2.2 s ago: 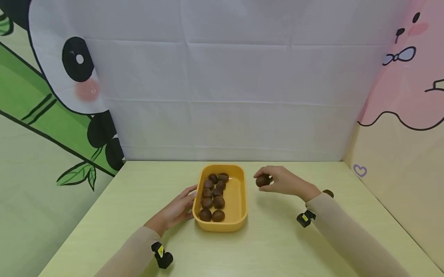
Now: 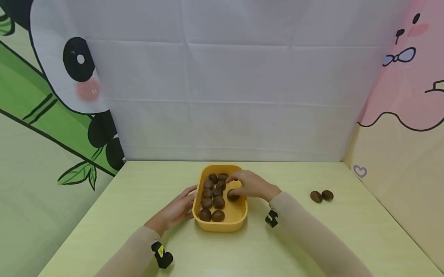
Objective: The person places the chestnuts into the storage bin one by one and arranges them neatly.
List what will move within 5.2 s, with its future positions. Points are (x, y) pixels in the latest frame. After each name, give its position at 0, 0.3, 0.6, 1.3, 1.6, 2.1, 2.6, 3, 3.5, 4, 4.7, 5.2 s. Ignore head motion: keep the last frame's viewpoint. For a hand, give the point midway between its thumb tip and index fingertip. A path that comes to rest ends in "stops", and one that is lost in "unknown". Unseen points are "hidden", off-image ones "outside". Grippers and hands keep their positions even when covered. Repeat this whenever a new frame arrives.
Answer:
brown chestnut: (327, 195) (327, 195) (327, 195) (327, 195) (328, 194) (325, 190) (293, 182) (261, 184) (232, 195) (231, 201) stops
right hand: (223, 187) (238, 182) (264, 180) (314, 191) (317, 193) (313, 189) (283, 182) (251, 185) (225, 196) (223, 203) (223, 200) (227, 194)

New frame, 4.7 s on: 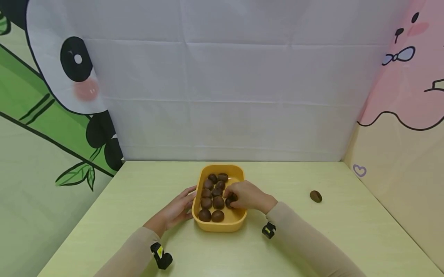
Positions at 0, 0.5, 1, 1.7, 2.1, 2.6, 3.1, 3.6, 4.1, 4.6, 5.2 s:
brown chestnut: (316, 196) (316, 196) (316, 196) (315, 195) (315, 195) (308, 194) (278, 188) (245, 195) (229, 210) (230, 216) (231, 217)
right hand: (222, 200) (226, 195) (260, 182) (304, 193) (305, 196) (298, 193) (269, 188) (236, 195) (221, 210) stops

